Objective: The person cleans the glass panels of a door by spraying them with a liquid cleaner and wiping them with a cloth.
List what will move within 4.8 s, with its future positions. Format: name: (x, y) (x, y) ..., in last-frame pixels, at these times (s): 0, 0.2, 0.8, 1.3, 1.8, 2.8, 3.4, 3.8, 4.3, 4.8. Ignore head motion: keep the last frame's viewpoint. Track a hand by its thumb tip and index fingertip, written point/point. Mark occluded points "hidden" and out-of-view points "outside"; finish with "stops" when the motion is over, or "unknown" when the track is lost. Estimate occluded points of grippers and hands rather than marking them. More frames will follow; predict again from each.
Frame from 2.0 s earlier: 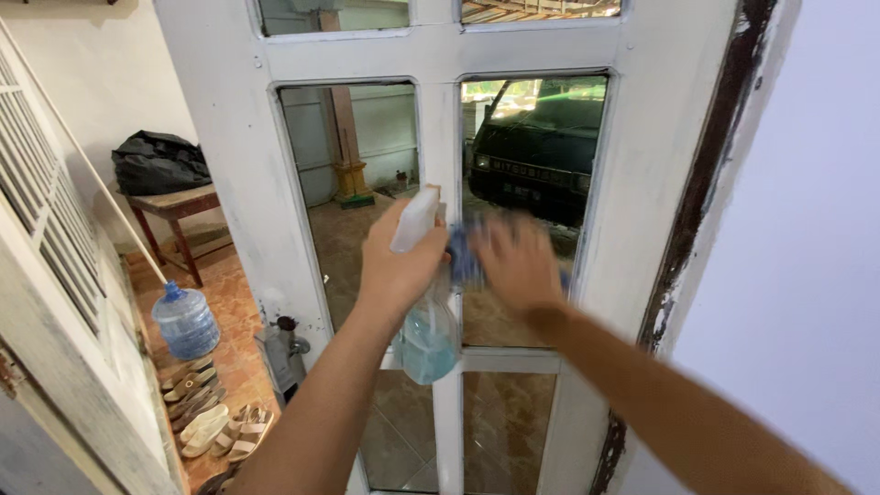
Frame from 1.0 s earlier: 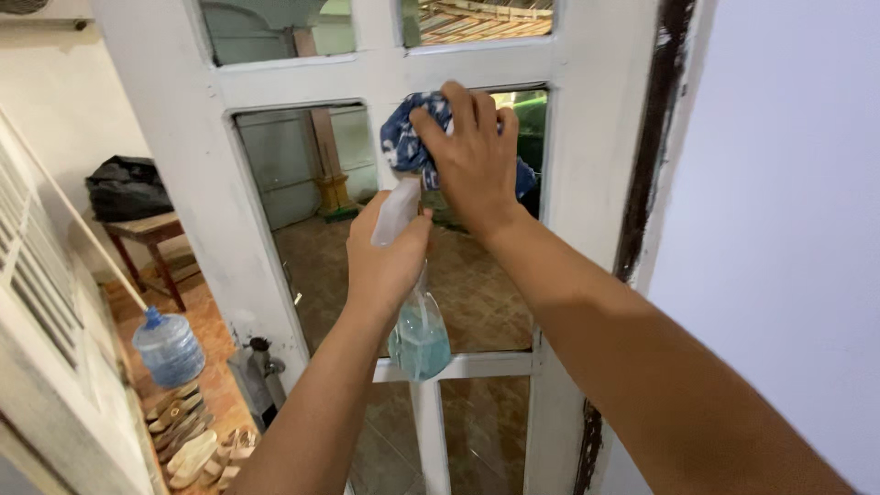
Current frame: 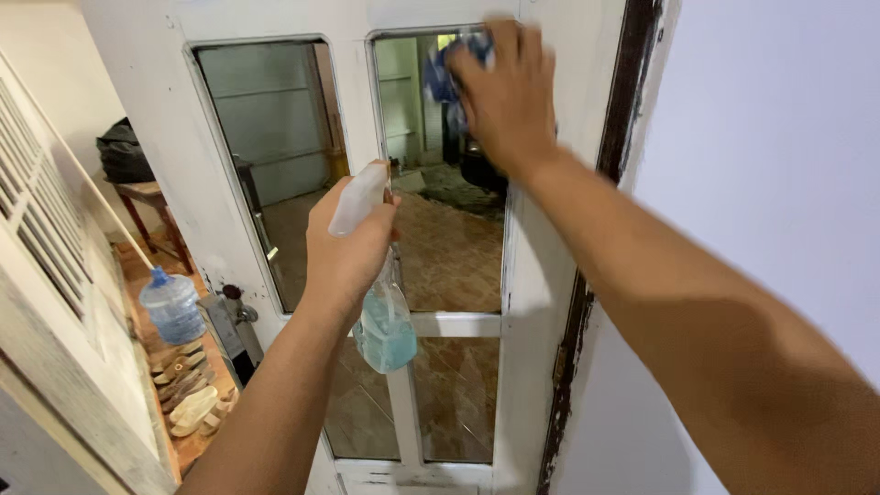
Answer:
clear spray bottle with blue cleaner: (380, 286) (379, 286) (378, 284) (341, 276) (357, 281) (382, 297) (366, 293) (355, 299) (351, 285) (364, 276)
blue and white patterned cloth: (465, 71) (446, 166) (439, 107) (409, 126) (438, 296) (446, 216) (439, 150) (426, 197) (436, 311) (427, 217)
left hand: (388, 203)/(393, 184) (379, 211)/(380, 187) (378, 205)/(375, 168) (342, 188)/(344, 154) (361, 196)/(356, 163) (386, 226)/(393, 201) (376, 213)/(377, 185) (361, 219)/(362, 198) (361, 210)/(360, 174) (381, 205)/(387, 175)
right hand: (461, 89)/(456, 69) (448, 183)/(439, 155) (434, 134)/(432, 105) (428, 142)/(395, 117) (451, 315)/(420, 296) (450, 240)/(442, 220) (449, 157)/(431, 139) (435, 210)/(417, 189) (437, 310)/(418, 301) (417, 253)/(411, 227)

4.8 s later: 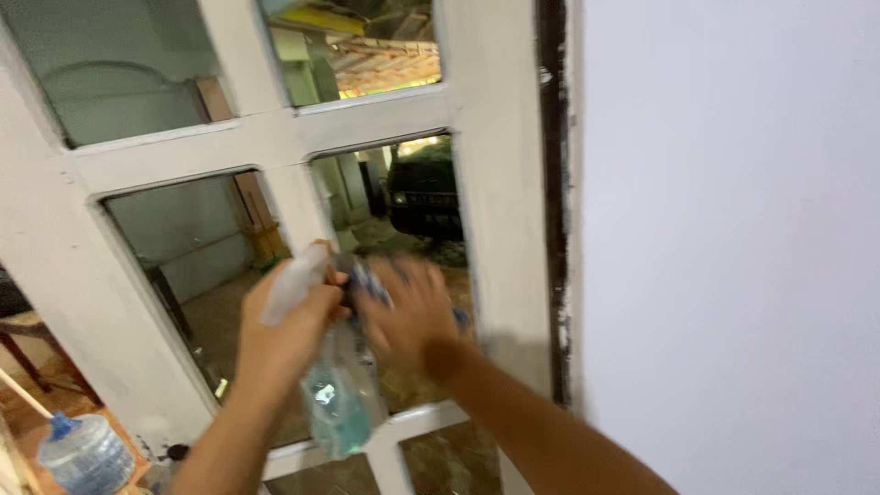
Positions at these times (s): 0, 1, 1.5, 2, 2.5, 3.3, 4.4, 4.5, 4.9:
clear spray bottle with blue cleaner: (327, 366) (384, 320) (411, 414) outside outside (399, 386) (391, 379) (390, 380) (386, 392)
blue and white patterned cloth: (382, 286) (425, 183) (522, 227) (538, 284) (440, 275) (407, 262) (457, 202) (452, 240) (443, 281)
left hand: (332, 286)/(334, 253) (368, 226)/(358, 194) (405, 332)/(401, 310) (406, 477)/(387, 439) (331, 479)/(332, 475) (403, 305)/(375, 264) (396, 300)/(350, 240) (397, 301)/(361, 257) (398, 313)/(382, 275)
right hand: (378, 325)/(368, 299) (409, 210)/(426, 174) (518, 217)/(518, 198) (521, 259)/(516, 255) (440, 270)/(436, 244) (400, 257)/(392, 231) (448, 210)/(458, 196) (451, 251)/(460, 239) (448, 283)/(439, 277)

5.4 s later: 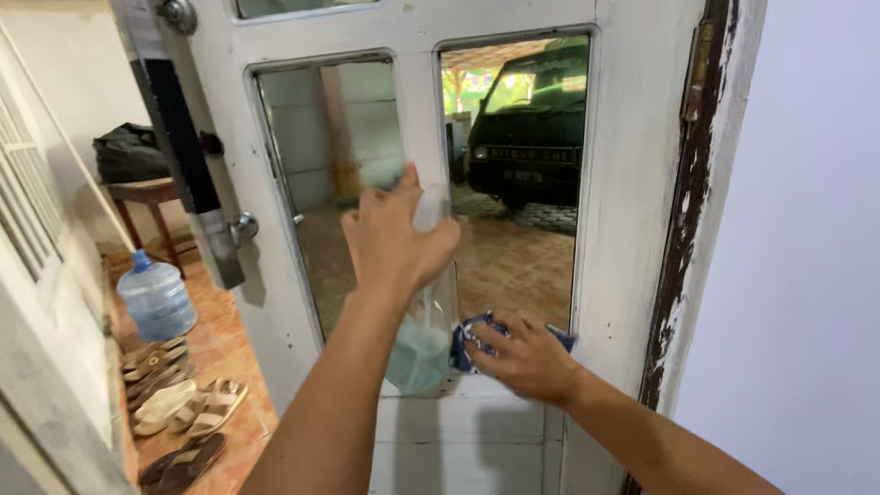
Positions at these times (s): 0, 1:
clear spray bottle with blue cleaner: (421, 309) (427, 343)
blue and white patterned cloth: (488, 344) (504, 88)
left hand: (449, 226)/(429, 192) (446, 264)/(421, 205)
right hand: (478, 340)/(466, 332) (485, 110)/(488, 84)

